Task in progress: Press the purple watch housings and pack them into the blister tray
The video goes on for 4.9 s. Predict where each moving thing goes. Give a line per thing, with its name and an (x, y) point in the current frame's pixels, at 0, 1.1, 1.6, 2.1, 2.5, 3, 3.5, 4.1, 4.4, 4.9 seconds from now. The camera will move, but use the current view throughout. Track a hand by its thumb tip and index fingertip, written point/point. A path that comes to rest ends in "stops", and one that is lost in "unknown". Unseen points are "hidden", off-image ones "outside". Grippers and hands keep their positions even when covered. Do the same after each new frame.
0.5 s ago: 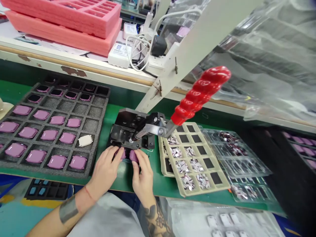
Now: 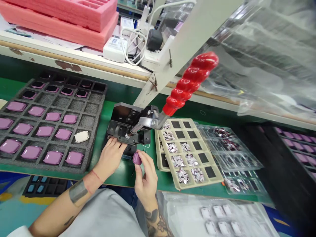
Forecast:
red-handled press lever: (190, 84) hidden (147, 143) (142, 147) stops
black tweezers: (138, 161) (138, 161) (138, 161) (139, 159) (146, 175) (143, 173) (140, 170) (152, 172) (168, 161) (138, 158)
purple watch housing: (137, 159) (88, 122) stops
purple watch housing: (28, 95) (28, 95) (56, 118) (88, 146) (119, 172) (118, 163) (117, 162) (117, 157) (114, 161) (115, 162)
left hand: (119, 150)/(129, 142) (87, 119)/(89, 119) (47, 104)/(57, 102) unknown

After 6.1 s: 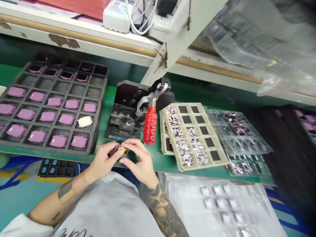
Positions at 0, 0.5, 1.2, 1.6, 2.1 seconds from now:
purple watch housing: (119, 150) (133, 158) (136, 154) (129, 154) (128, 151)
purple watch back cover: hidden hidden (220, 211) (228, 211) (141, 155)
left hand: (124, 150)/(123, 153) (134, 161)/(139, 157) (143, 159)/(138, 146) (135, 156)/(128, 146) (128, 150)/(129, 141)
right hand: (121, 155)/(122, 145) (168, 166)/(178, 155) (216, 214)/(219, 206) (229, 216)/(224, 204) (145, 161)/(144, 153)

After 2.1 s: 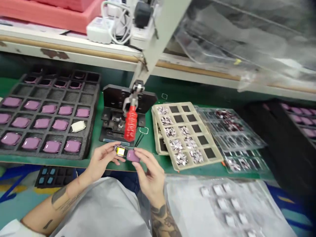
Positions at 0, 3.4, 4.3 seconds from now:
red-handled press lever: (131, 124) (131, 124) (129, 103)
purple watch housing: hidden (131, 142) (43, 122)
left hand: (119, 150)/(122, 143) (122, 147)/(129, 134) (41, 122)/(45, 117)
right hand: (137, 161)/(135, 153) (132, 147)/(133, 136) (108, 124)/(104, 126)

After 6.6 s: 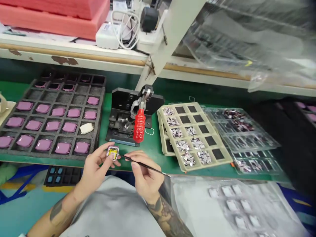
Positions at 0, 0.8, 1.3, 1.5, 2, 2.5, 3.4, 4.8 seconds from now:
black tweezers: (147, 167) (134, 165) (153, 163) (154, 157) (154, 157) (215, 151) (144, 154) (144, 154)
purple watch housing: (113, 153) (114, 156) (119, 152) (124, 155) (126, 155) (122, 149) (124, 149) (123, 161)
left hand: (114, 155)/(114, 145) (113, 158)/(115, 146) (120, 152)/(121, 143) (125, 153)/(127, 145) (128, 154)/(129, 146) (126, 148)/(125, 141) (127, 151)/(125, 147) (126, 161)/(124, 165)
right hand: (132, 162)/(131, 159) (124, 163)/(120, 158) (142, 161)/(141, 156) (145, 155)/(144, 151) (147, 157)/(146, 153) (197, 147)/(194, 146) (188, 135)/(180, 133) (124, 166)/(123, 158)

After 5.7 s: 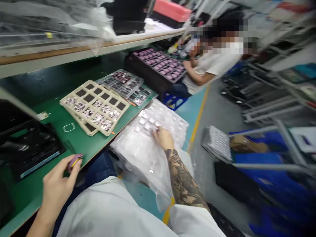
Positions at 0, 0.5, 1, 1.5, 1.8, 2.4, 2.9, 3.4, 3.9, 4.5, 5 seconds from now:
purple watch housing: hidden hidden hidden hidden hidden hidden outside outside (52, 148) outside outside
purple watch housing: (75, 163) (73, 160) (59, 162) (35, 166) (31, 168) (37, 169) (39, 176) (25, 188) (7, 177) outside hidden
purple watch back cover: hidden (154, 129) (114, 131) (36, 166) (39, 165) (42, 167) (46, 173) (39, 184) hidden hidden hidden
left hand: (81, 162)/(79, 157) (76, 161)/(79, 156) (62, 158)/(63, 152) (42, 166)/(42, 155) (35, 166)/(43, 155) (41, 169)/(42, 158) (50, 177)/(46, 169) (43, 189)/(31, 176) (39, 158)/(43, 148) outside/(0, 190) outside
right hand: (156, 132)/(158, 127) (155, 130)/(155, 127) (115, 130)/(115, 127) (47, 167)/(25, 167) (47, 166)/(33, 161) (22, 155)/(16, 137) unknown

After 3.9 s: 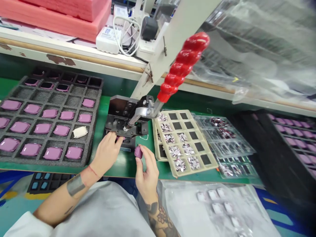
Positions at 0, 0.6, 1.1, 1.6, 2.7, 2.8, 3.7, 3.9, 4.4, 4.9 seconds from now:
red-handled press lever: (183, 67) (183, 67) (154, 127) (142, 136) stops
black tweezers: (137, 159) (137, 159) (137, 159) hidden (160, 169) (155, 168) (127, 159) (131, 162) (144, 174) (145, 169)
purple watch housing: (138, 152) (103, 159) (71, 99) (74, 100) stops
purple watch housing: (118, 156) (118, 135) hidden hidden hidden hidden hidden hidden hidden hidden
purple watch housing: (62, 88) (62, 88) (62, 88) (62, 87) (117, 155) (117, 155) (116, 157) (116, 156) (113, 157) (116, 159)
left hand: (117, 143)/(122, 137) (105, 163)/(109, 159) (69, 98)/(71, 96) (69, 86)/(64, 85) (119, 155)/(120, 146) (119, 155)/(120, 147) (117, 156)/(119, 149) (116, 156)/(119, 148) (115, 155)/(115, 148) (120, 160)/(120, 150)
right hand: (139, 159)/(139, 147) (115, 163)/(112, 151) (136, 127)/(132, 116) (142, 152)/(144, 142) (151, 165)/(148, 159) (146, 164)/(143, 157) (118, 164)/(117, 155) (120, 164)/(120, 158) (138, 170)/(138, 159) (143, 173)/(141, 161)

